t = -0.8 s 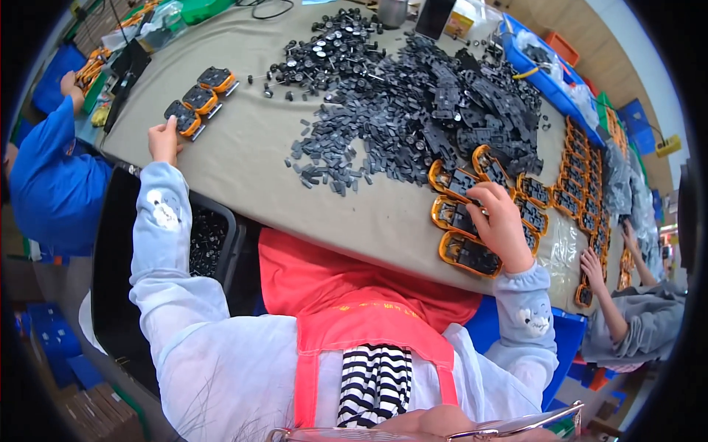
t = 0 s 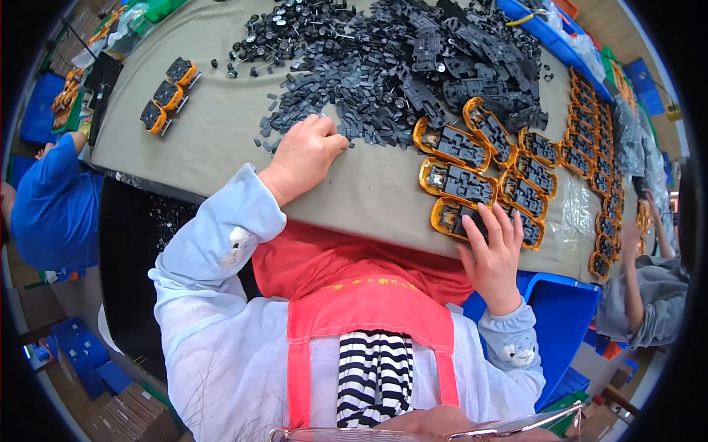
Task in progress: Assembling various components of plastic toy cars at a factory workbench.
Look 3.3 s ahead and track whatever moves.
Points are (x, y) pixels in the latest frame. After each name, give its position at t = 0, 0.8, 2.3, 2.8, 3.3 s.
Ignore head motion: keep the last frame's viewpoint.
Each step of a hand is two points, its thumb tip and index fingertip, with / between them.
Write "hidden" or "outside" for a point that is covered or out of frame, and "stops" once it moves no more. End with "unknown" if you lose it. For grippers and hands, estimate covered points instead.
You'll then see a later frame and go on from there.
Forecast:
orange toy car shell with black interior: (462, 221) (458, 218) (390, 218) (398, 212) (398, 212)
left hand: (340, 151)/(344, 148) (356, 174)/(357, 169) (338, 234)/(345, 228) (324, 140)/(321, 133) (383, 91)/(385, 81)
right hand: (467, 245)/(469, 220) (464, 235)/(466, 216) (409, 234)/(391, 212) (438, 127)/(440, 110) (479, 104)/(480, 88)

